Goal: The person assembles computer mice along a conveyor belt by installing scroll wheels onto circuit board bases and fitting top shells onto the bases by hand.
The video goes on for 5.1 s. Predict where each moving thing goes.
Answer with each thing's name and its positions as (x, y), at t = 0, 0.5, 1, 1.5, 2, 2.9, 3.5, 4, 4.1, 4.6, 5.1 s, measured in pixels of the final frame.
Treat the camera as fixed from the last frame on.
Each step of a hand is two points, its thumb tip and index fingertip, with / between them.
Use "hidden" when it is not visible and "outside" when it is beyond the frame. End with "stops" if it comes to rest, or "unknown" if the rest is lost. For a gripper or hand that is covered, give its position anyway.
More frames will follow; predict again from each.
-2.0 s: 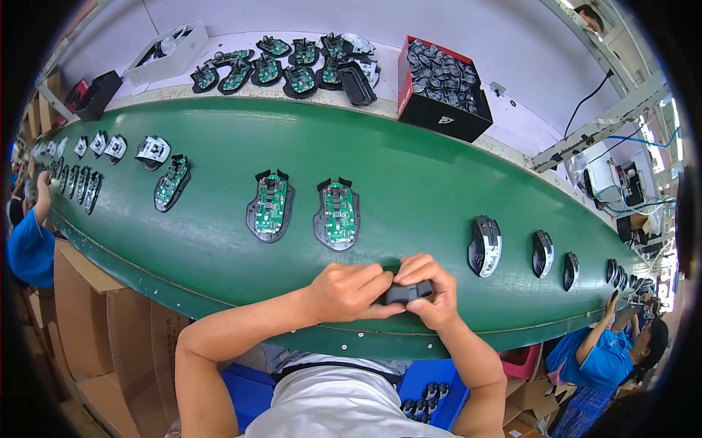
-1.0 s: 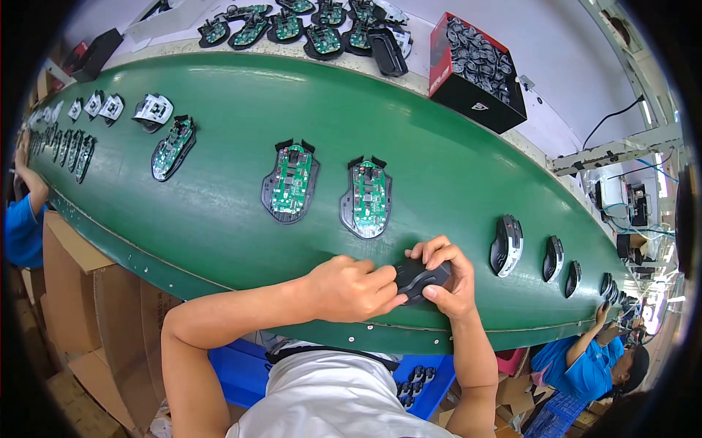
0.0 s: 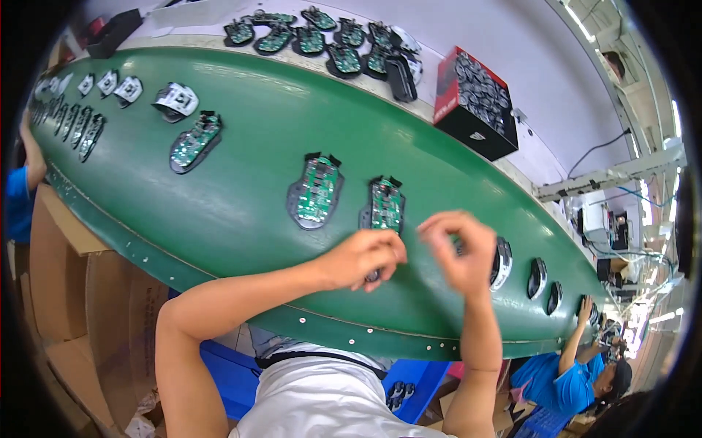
black and silver mouse top shell: (175, 101) (175, 101) (164, 102) (196, 109) stops
round scroll wheel: hidden hidden hidden hidden (373, 246) (408, 240) (419, 202) (418, 203) (420, 205) (420, 205) hidden
round scroll wheel: (373, 275) (384, 264) (385, 273) (386, 282) (381, 270) (368, 243) (384, 247) (382, 246) (382, 244) (368, 261) hidden
left hand: (397, 250)/(400, 262) (390, 280)/(397, 280) (397, 296)/(417, 277) (388, 294)/(395, 291) (376, 204)/(383, 213) (392, 249)/(385, 249) (393, 255)/(398, 250) (389, 255)/(396, 252) (391, 254)/(400, 247) (390, 233)/(400, 203) (374, 201)/(387, 195)
right hand: (418, 238)/(423, 224) (389, 74)/(395, 62) (171, 124)/(167, 90) (279, 85)/(275, 65) (378, 266)/(384, 236) (402, 249)/(411, 226) (415, 210)/(420, 194) (418, 210)/(417, 195) (422, 208)/(417, 190) (384, 252)/(389, 224) (391, 233)/(398, 210)

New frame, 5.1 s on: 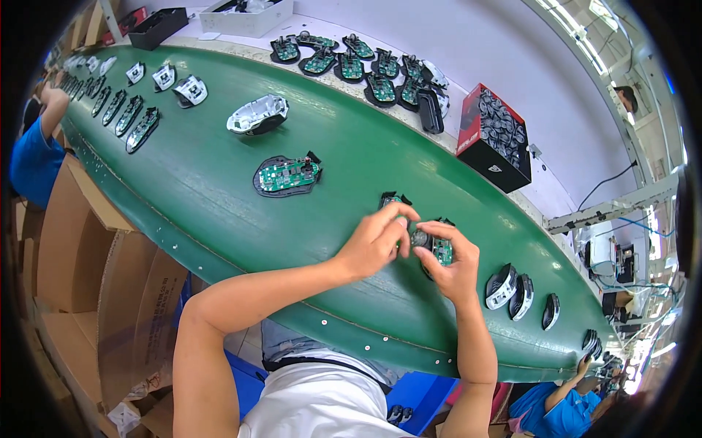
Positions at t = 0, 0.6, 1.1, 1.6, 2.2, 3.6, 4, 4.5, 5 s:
mouse base with green circuit board: (287, 174) (287, 174) (287, 174) (287, 174) (287, 174) (365, 200) (362, 208) (365, 206) (392, 205)
round scroll wheel: (419, 238) (404, 207) (403, 208) hidden hidden hidden hidden hidden (447, 227)
round scroll wheel: hidden hidden hidden (378, 207) hidden (388, 182) (375, 184) (391, 196) (391, 196)
left hand: (405, 218)/(416, 215) (376, 168)/(385, 178) (379, 171)/(387, 182) (378, 164)/(392, 172) (403, 192)/(405, 189) (353, 220)/(358, 166) (357, 227)/(366, 174) (360, 229)/(364, 175) (347, 175)/(342, 171)
right hand: (416, 249)/(425, 229) (404, 214)/(411, 200) (409, 217)/(410, 195) (394, 220)/(394, 195) (386, 229)/(392, 212) (385, 195)/(392, 175) (377, 193)/(382, 175) (382, 193)/(374, 169) (328, 133)/(315, 116)

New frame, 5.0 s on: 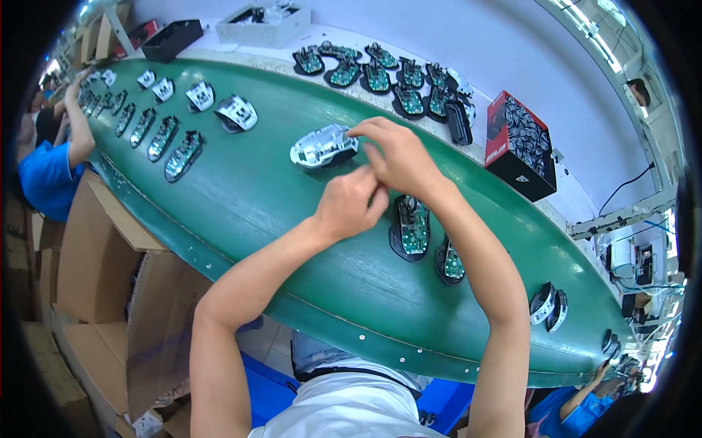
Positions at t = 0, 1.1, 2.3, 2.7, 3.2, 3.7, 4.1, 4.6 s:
black and silver mouse top shell: (325, 147) (446, 256) (507, 276) (517, 280) stops
left hand: (386, 193)/(380, 189) (424, 273)/(421, 267) (422, 306)/(431, 300) (418, 309)/(428, 304) (417, 299)/(428, 294) (409, 286)/(420, 284) (400, 251)/(419, 266) (403, 242)/(417, 239)
right hand: (366, 152)/(352, 136) (452, 288)/(484, 222) (506, 284)/(522, 262) (533, 262)/(539, 240) (519, 259)/(520, 241) (529, 249)/(524, 241) (529, 252)/(532, 244) (474, 274)/(478, 259)

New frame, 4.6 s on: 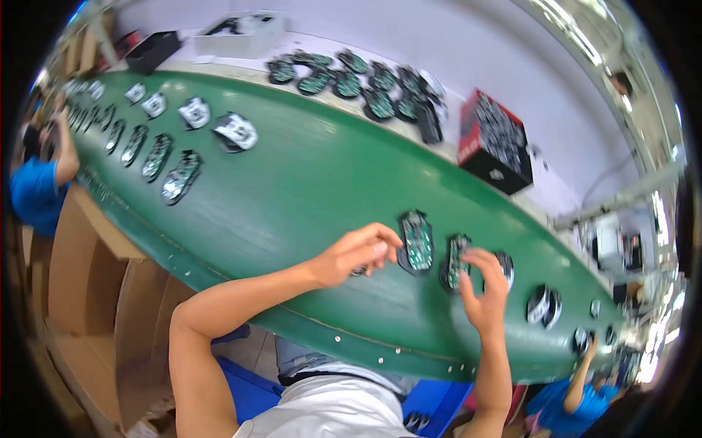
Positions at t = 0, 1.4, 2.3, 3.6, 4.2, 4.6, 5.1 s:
black and silver mouse top shell: (235, 131) (235, 131) (515, 210) (470, 269) (494, 282) stops
black and silver mouse top shell: (194, 113) (267, 116) (348, 140) (358, 144) (356, 144) (440, 261) (447, 278)
round scroll wheel: (359, 269) (355, 225) stops
left hand: (385, 249)/(400, 245) (299, 121)/(282, 109) (357, 150)/(353, 123) (366, 153)/(367, 129) (359, 134)/(360, 123) (427, 271)/(437, 232) (421, 283)/(420, 254)
right hand: (461, 278)/(465, 262) (412, 302)/(410, 298) (486, 210)/(494, 181) (492, 264)/(484, 249) (482, 270)/(496, 247) (445, 282)/(451, 248) (454, 284)/(463, 252)

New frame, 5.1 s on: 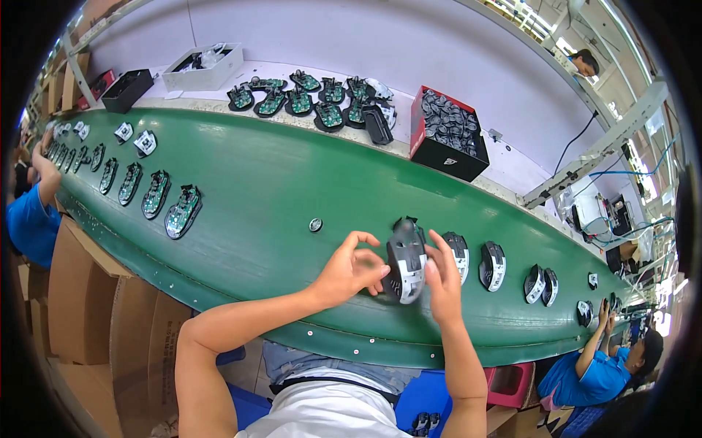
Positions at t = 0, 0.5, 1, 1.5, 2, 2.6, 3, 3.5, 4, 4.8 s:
black and silver mouse top shell: (406, 261) (419, 235) (410, 237) (410, 241) (411, 247) (418, 252) (430, 239) (413, 279) (403, 277) (396, 290)
mouse base with green circuit board: (401, 245) (401, 245) (401, 245) (401, 245) (401, 245) (401, 245) (425, 243) (417, 288) (407, 283) (399, 295)
left hand: (385, 271)/(381, 246) (384, 304)/(396, 288) (387, 314)/(397, 304) (389, 316)/(397, 310) (387, 314)/(392, 307) (385, 322)/(390, 313) (379, 293)/(385, 288) (393, 296)/(401, 264) (383, 297)/(396, 268) (383, 318)/(394, 285)
right hand: (418, 268)/(423, 238) (417, 242)/(435, 214) (415, 243)/(415, 219) (420, 237)/(414, 221) (419, 218)/(415, 202) (415, 206)/(418, 189) (419, 251)/(439, 217) (396, 299)/(425, 246) (392, 297)/(404, 269) (387, 308)/(399, 282)

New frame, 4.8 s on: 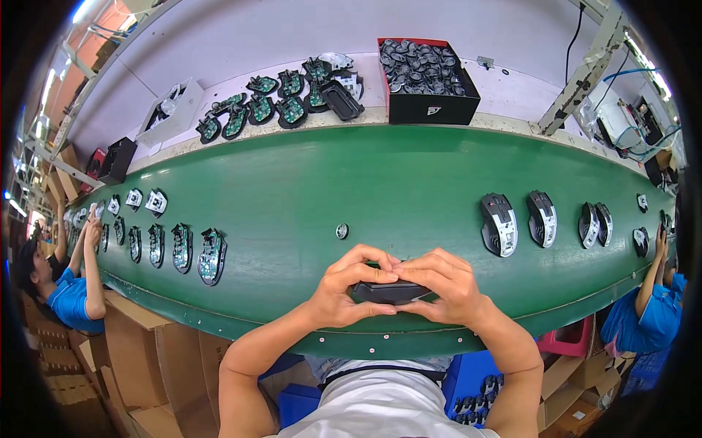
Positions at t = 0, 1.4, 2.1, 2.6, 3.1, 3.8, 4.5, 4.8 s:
black and silver mouse top shell: (391, 290) (394, 273) (404, 281) (402, 278) (398, 277) (391, 273) stops
mouse base with green circuit board: (391, 298) (394, 266) (404, 287) (402, 285) (398, 283) (388, 282) (385, 284) (376, 277)
left hand: (394, 315)/(395, 280) (381, 289)/(380, 261) (400, 296)/(399, 266) (396, 292)/(396, 259) (397, 289)/(394, 262) (402, 293)/(395, 261) (401, 299)/(391, 258) (400, 310)/(389, 230)
right hand: (399, 302)/(401, 274) (408, 287)/(407, 262) (398, 298)/(405, 277) (412, 289)/(415, 273) (400, 288)/(405, 263) (413, 287)/(421, 255) (404, 280)/(403, 257) (421, 241)/(391, 251)

